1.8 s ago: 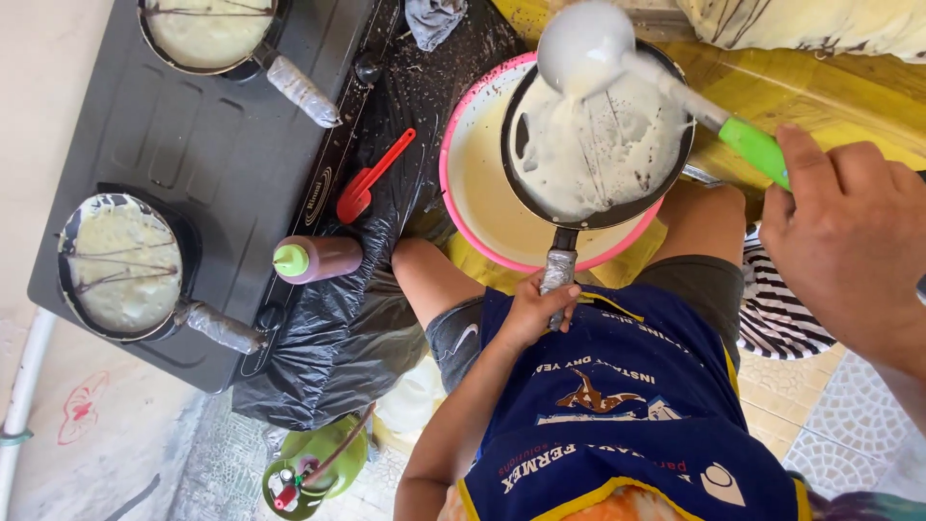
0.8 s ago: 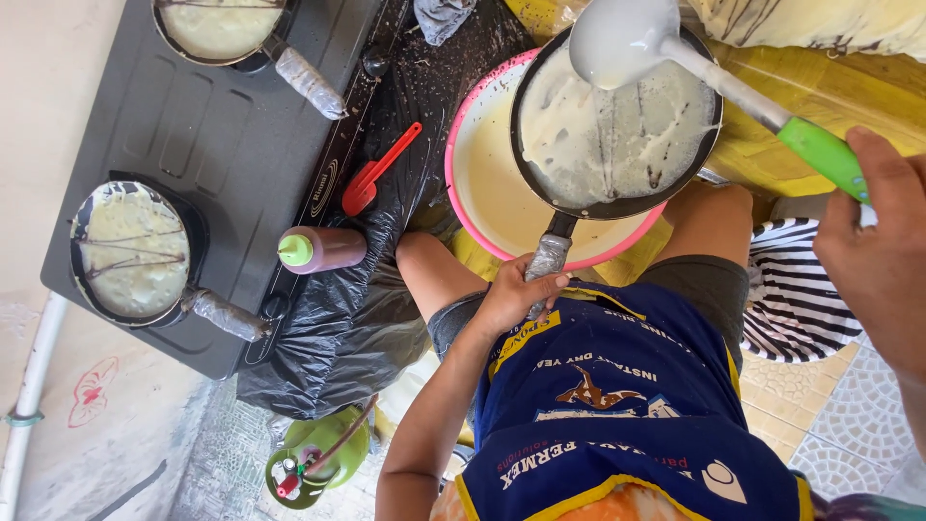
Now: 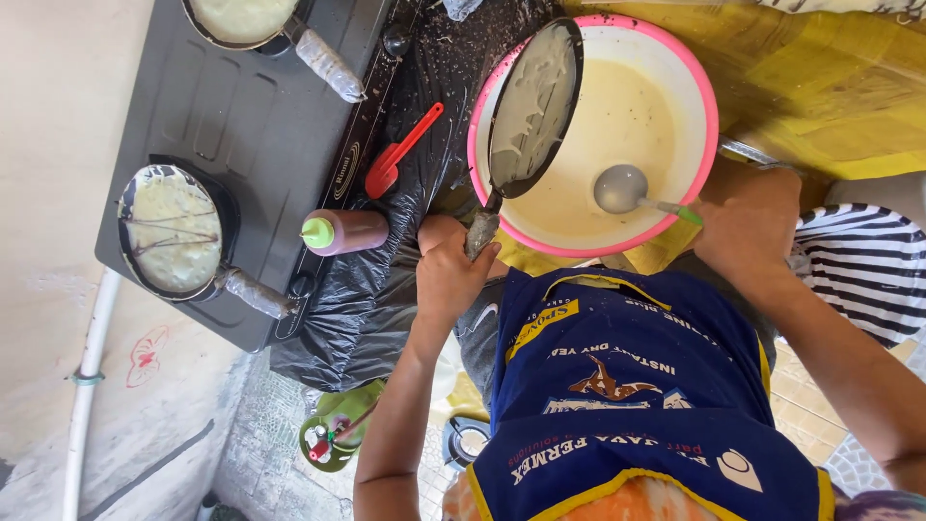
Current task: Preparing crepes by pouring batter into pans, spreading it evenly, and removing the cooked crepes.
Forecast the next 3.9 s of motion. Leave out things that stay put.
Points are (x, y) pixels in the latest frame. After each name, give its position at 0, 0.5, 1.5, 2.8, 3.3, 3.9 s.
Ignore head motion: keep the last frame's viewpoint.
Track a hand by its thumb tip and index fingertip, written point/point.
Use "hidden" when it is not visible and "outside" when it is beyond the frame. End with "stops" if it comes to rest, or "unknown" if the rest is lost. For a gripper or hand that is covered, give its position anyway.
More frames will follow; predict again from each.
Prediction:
small black frying pan with wrapped handle: (534, 110) (567, 107) outside (273, 106) stops
small black frying pan with wrapped handle: (242, 16) (242, 16) outside outside (291, 58) (171, 362)
ladle with green handle: (655, 204) (655, 215) (679, 241) stops
chocolate squeeze bottle with green cap: (346, 232) (346, 232) (346, 232) (346, 232) (346, 232) (336, 258)
left hand: (492, 248)/(467, 253) (486, 230)/(468, 233) (348, 116)/(372, 123) (453, 194)/(501, 202) (551, 259)/(498, 205) (343, 430)/(346, 421)
right hand: (696, 217)/(707, 211) (684, 233)/(681, 219) outside outside (516, 191)/(488, 226) (347, 293)/(326, 242)

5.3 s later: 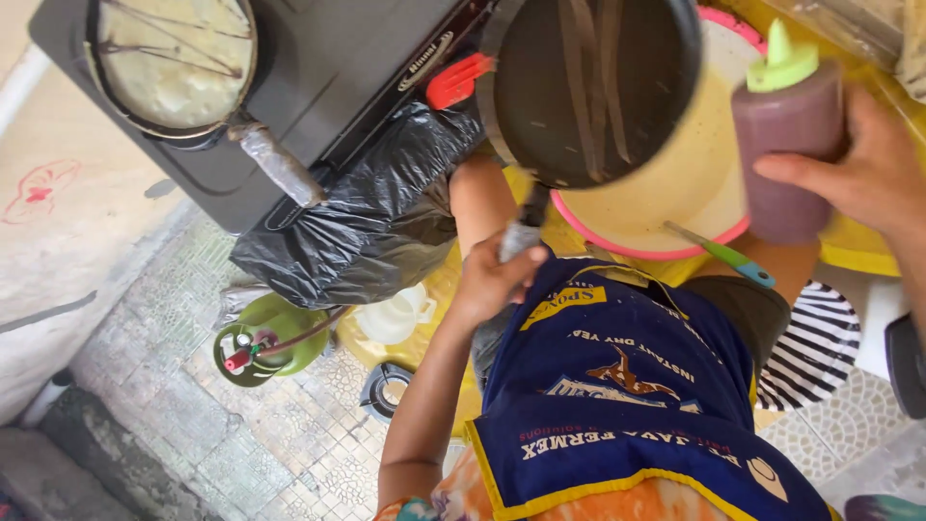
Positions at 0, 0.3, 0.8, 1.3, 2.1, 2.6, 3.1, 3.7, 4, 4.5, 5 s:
small black frying pan with wrapped handle: (590, 84) (111, 63) (228, 20) outside (659, 82) (696, 91) (668, 75) (788, 85) (778, 141) (797, 119) (713, 94)
ladle with green handle: (718, 252) (718, 252) (718, 252) (718, 252) (788, 174) (771, 145) (804, 82) (798, 136) (791, 155) (853, 148) (810, 160)
chocolate squeeze bottle with green cap: (789, 145) (441, 144) hidden hidden (387, 130) stops
red spatula: (460, 80) (460, 80) (480, 75) outside stops
left hand: (536, 254)/(529, 257) (355, 283)/(367, 288) (386, 288)/(388, 281) (496, 264)/(491, 263) (562, 196)/(533, 195) (591, 168)/(580, 196) (570, 200)/(581, 221) (660, 169)/(650, 204) (669, 210)/(640, 232) (650, 234)/(634, 244) (606, 200)/(574, 195)
right hand: (757, 177)/(789, 106) (441, 187)/(432, 114) (531, 47)/(522, 28) (672, 97)/(683, 71) (880, 221)/(892, 214) (853, 207)/(875, 173) (895, 182)/outside (881, 216)/(919, 178) (859, 228)/(894, 202) (921, 238)/outside (855, 232)/(881, 210)

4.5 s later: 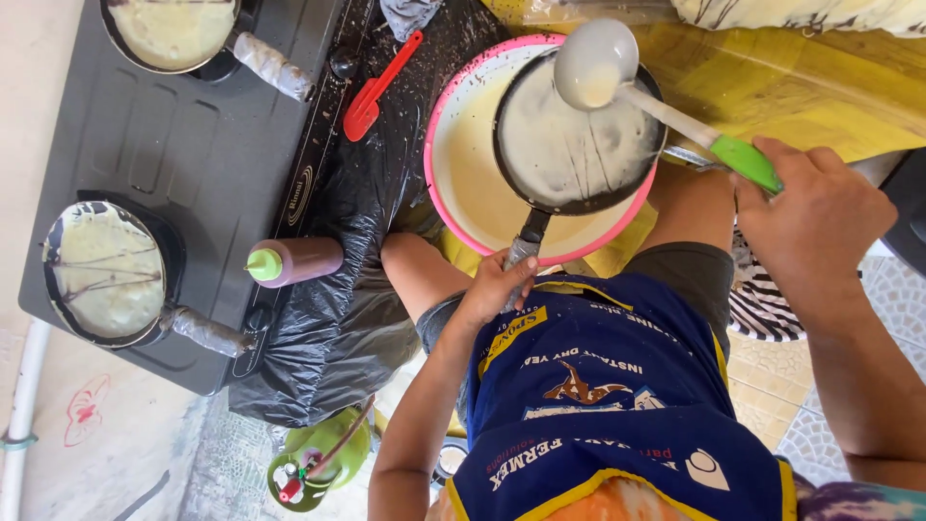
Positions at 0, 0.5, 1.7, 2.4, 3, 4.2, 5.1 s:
small black frying pan with wrapped handle: (580, 132) (515, 135) (443, 204) (103, 300) (117, 291) stops
small black frying pan with wrapped handle: (104, 272) (104, 272) (104, 272) (66, 247) (468, 75) (338, 49) (362, 234)
ladle with green handle: (668, 116) (657, 129) (662, 234) stops
chocolate squeeze bottle with green cap: (295, 260) (295, 260) (295, 260) (295, 260) (295, 260) (295, 260) (420, 157)
left hand: (534, 261)/(530, 273) (488, 246)/(464, 251) (418, 346)/(390, 331) (212, 344)/(238, 341) (182, 368)/(223, 322) (513, 238)/(480, 199) (402, 372)/(414, 385)
right hand: (750, 176)/(772, 138) (714, 182)/(727, 154) (381, 340)/(368, 324) (96, 337)/(85, 352) (598, 198)/(552, 185) (535, 142)/(514, 202) (405, 198)/(404, 128)

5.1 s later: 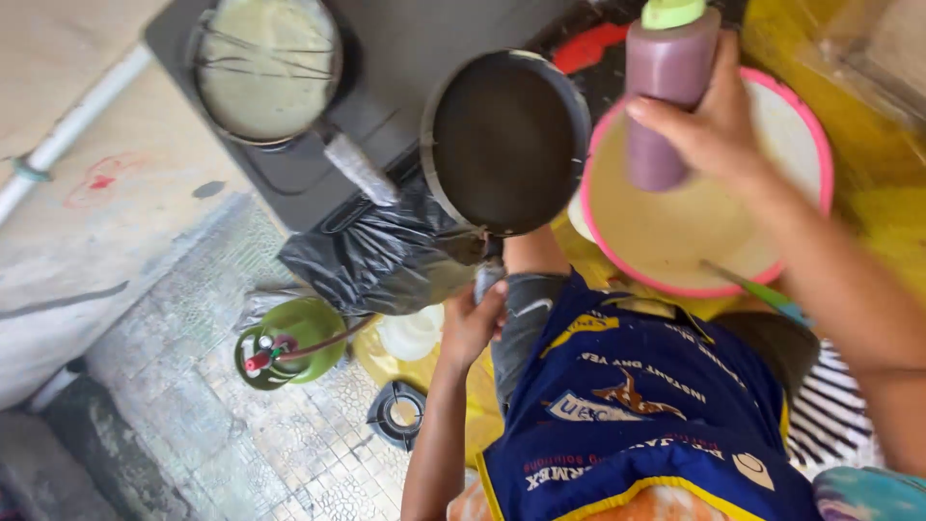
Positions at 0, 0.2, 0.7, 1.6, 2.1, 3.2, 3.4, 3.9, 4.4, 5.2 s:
small black frying pan with wrapped handle: (506, 143) (646, 172) (757, 203) (371, 70) (678, 141) (692, 115) (681, 128) (725, 74) (760, 185) (855, 184)
ladle with green handle: (755, 291) (755, 291) (755, 291) (755, 291) (763, 254) (813, 170) (831, 143) (839, 186) (831, 195) (907, 185)
chocolate squeeze bottle with green cap: (668, 90) (755, 239) (878, 263) (521, 112) (494, 105) stops
left hand: (499, 289)/(499, 307) (583, 282)/(572, 303) (659, 295)/(638, 316) (485, 294)/(487, 290) (609, 255)/(594, 273) (617, 199)/(602, 230) (593, 213)/(591, 241) (659, 224)/(660, 244) (681, 233)/(653, 261) (697, 278)/(674, 293)
right hand: (633, 121)/(683, 50) (712, 249)/(750, 203) (821, 284)/(879, 256) (515, 151)/(540, 77) (787, 264)/(810, 273) (911, 254)/(918, 216) (912, 239)/outside outside (896, 280)/(923, 244) outside

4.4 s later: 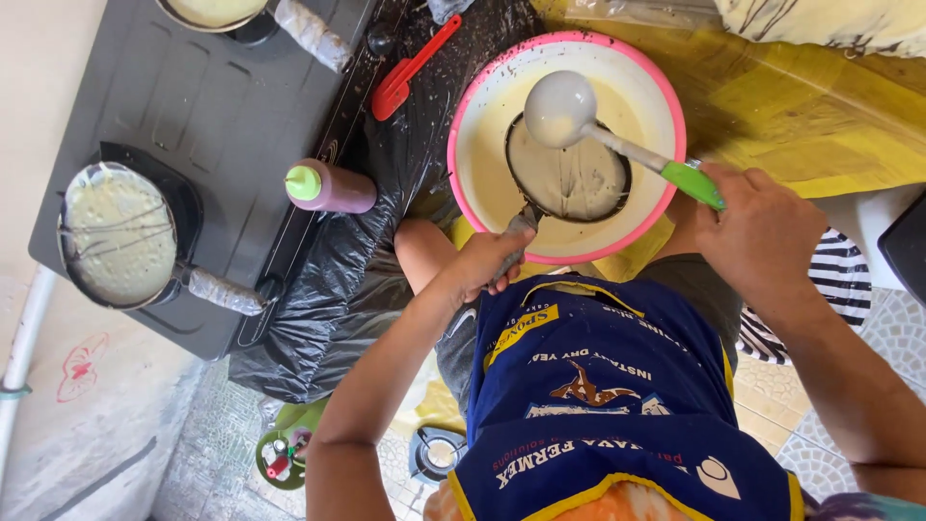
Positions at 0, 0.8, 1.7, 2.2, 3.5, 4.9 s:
small black frying pan with wrapped handle: (214, 12) (214, 12) (214, 12) (214, 12) outside outside
small black frying pan with wrapped handle: (567, 165) (631, 133) (558, 107) (543, 124) outside outside
ladle with green handle: (627, 149) (667, 120) (626, 213) (627, 225) (647, 239) (647, 239)
left hand: (528, 232)/(521, 265) (548, 271)/(543, 289) (465, 243)/(443, 253) (483, 234)/(465, 250) (304, 40)/(339, 59) (604, 192)/(559, 133)
right hand: (711, 201)/(714, 162) (772, 205)/(771, 154) (667, 224)/(678, 241) (657, 246)/(650, 226) outside/(585, 10) (635, 122)/(599, 147)

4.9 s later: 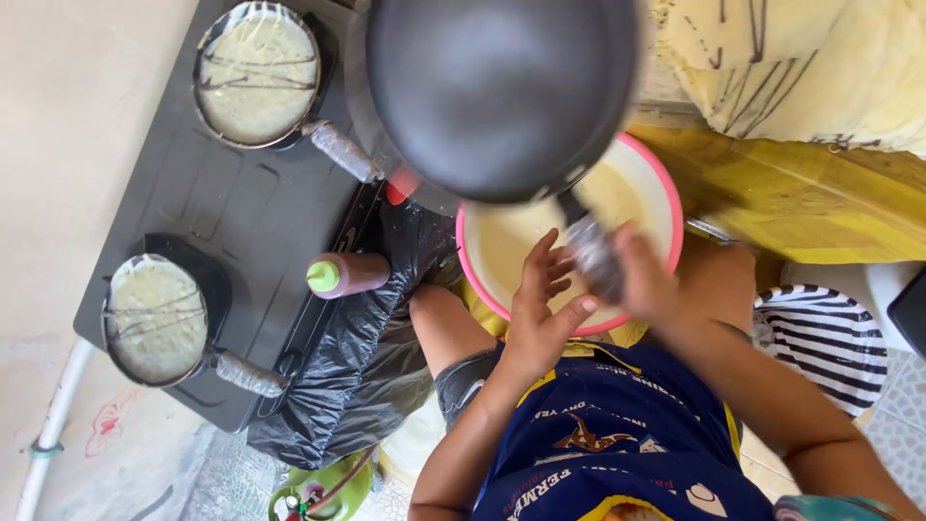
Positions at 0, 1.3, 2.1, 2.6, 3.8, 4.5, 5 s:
small black frying pan with wrapped handle: (499, 80) (575, 288) (287, 293) (283, 301) (540, 230) (514, 230) (541, 191)
ladle with green handle: (646, 327) (646, 327) (646, 327) hidden (648, 264) (597, 238) (599, 292)
chocolate squeeze bottle with green cap: (347, 274) (647, 252) (503, 228) hidden (361, 276) stops
left hand: (598, 304)/(555, 244) (550, 381)/(545, 399) (397, 393)/(383, 392) (385, 395)/(353, 397) (505, 304)/(497, 328) (484, 322)/(502, 335) (532, 310)/(541, 322)
right hand: (625, 229)/(594, 249) (630, 298)/(656, 241) (497, 270)/(482, 210) (427, 305)/(423, 251) (739, 285)/(747, 249) (710, 257)/(693, 226) (728, 304)/(706, 280)

